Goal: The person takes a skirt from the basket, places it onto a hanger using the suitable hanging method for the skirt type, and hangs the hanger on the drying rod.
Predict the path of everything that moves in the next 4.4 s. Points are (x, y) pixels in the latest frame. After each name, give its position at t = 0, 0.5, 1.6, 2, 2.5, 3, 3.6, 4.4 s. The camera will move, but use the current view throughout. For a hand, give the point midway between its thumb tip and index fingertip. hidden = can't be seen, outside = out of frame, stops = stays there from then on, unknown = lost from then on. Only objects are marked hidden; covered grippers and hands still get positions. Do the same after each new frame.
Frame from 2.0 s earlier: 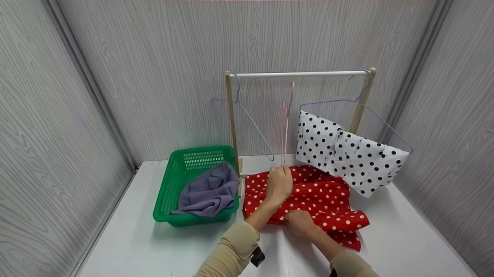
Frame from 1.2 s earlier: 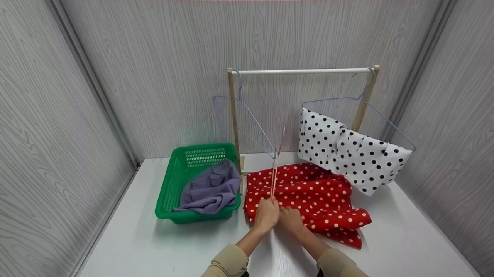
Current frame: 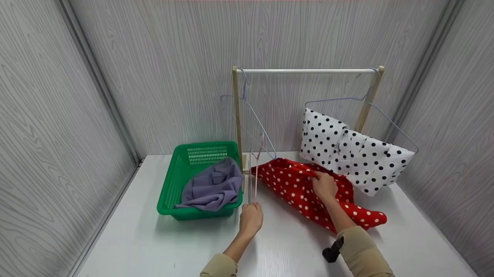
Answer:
red polka-dot skirt: (310, 192) (310, 192) (310, 197) (309, 197) (309, 196) (314, 196) (312, 199) (302, 205)
pink wire hanger: (256, 172) (261, 176) (268, 181) (267, 180) (273, 182) (277, 188) (279, 200) (304, 204)
left hand: (254, 203) (259, 208) (268, 209) (267, 209) (270, 210) (273, 216) (260, 193) (253, 215)
right hand: (309, 171) (311, 170) (279, 200) (276, 199) (275, 204) (281, 170) (274, 175) (295, 176)

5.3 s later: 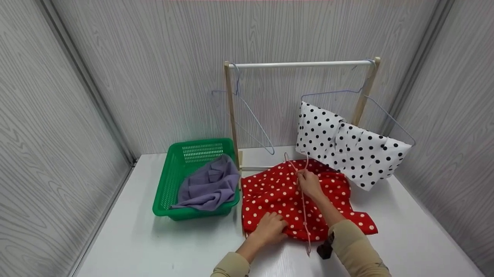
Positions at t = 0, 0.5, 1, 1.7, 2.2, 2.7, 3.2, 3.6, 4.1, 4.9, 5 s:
left hand: (283, 226) (290, 235) (283, 216) (247, 191) (249, 167) (244, 171) (278, 199) (277, 202) (276, 217) (281, 221) (281, 222)

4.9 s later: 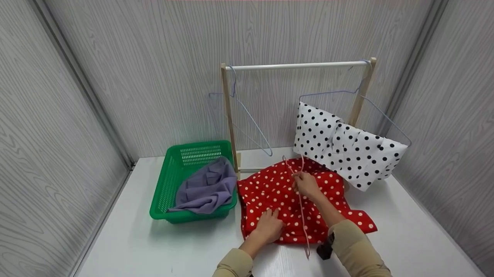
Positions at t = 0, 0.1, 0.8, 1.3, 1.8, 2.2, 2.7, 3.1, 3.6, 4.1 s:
red polka-dot skirt: (294, 202) (294, 202) (295, 204) (295, 204) (296, 202) (292, 195) (295, 180) (294, 162) (290, 140) (297, 145)
pink wire hanger: (300, 199) (300, 199) (302, 197) (300, 197) (305, 191) (308, 173) (305, 144) (305, 125) (302, 103) (309, 108)
left hand: (280, 222) (280, 223) (224, 187) (185, 207) (183, 210) stops
right hand: (291, 172) (292, 172) (297, 196) (295, 202) (299, 193) (303, 177) (303, 151) (301, 131) (300, 108) (307, 113)

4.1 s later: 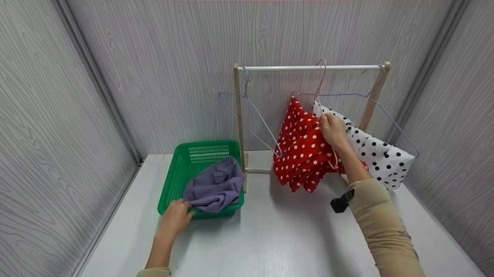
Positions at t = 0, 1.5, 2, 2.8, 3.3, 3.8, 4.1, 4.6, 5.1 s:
red polka-dot skirt: (306, 148) (324, 148) (334, 150) (334, 149) stops
pink wire hanger: (320, 111) (351, 114) (359, 111) stops
left hand: (190, 208) (190, 208) (190, 209) (190, 209) (186, 208) (180, 208) (179, 208) (175, 209) (175, 210)
right hand: (318, 116) (352, 122) (372, 123) (374, 123) (370, 125) (328, 138) (273, 164) (223, 193) (227, 193)

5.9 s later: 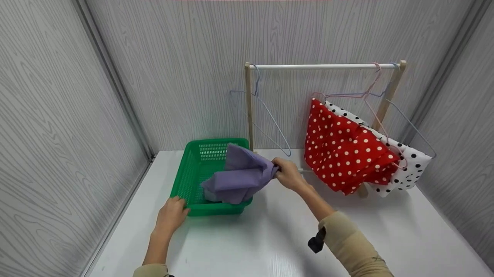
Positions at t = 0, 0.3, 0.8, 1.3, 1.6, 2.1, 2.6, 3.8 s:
purple skirt: (240, 176) (251, 184) (277, 183) (297, 198) (293, 201) (286, 203) (286, 204) (285, 213)
left hand: (184, 206) (184, 206) (185, 205) (187, 201) (211, 193) (278, 194) (271, 179) (274, 182)
right hand: (268, 165) (279, 164) (309, 158) (319, 173) (310, 175) (298, 176) (300, 182) (283, 191)

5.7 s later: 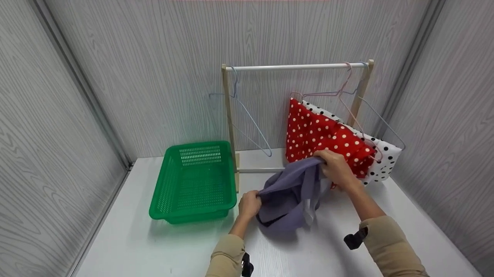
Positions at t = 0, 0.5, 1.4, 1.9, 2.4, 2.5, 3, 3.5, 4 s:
purple skirt: (292, 195) (286, 198) (287, 197) (283, 194) (285, 197) (287, 196) (298, 187) (299, 178) (310, 182)
right hand: (313, 155) (303, 174) (296, 147) (296, 160) (281, 150) (285, 145) (320, 124) (339, 112) (327, 99)

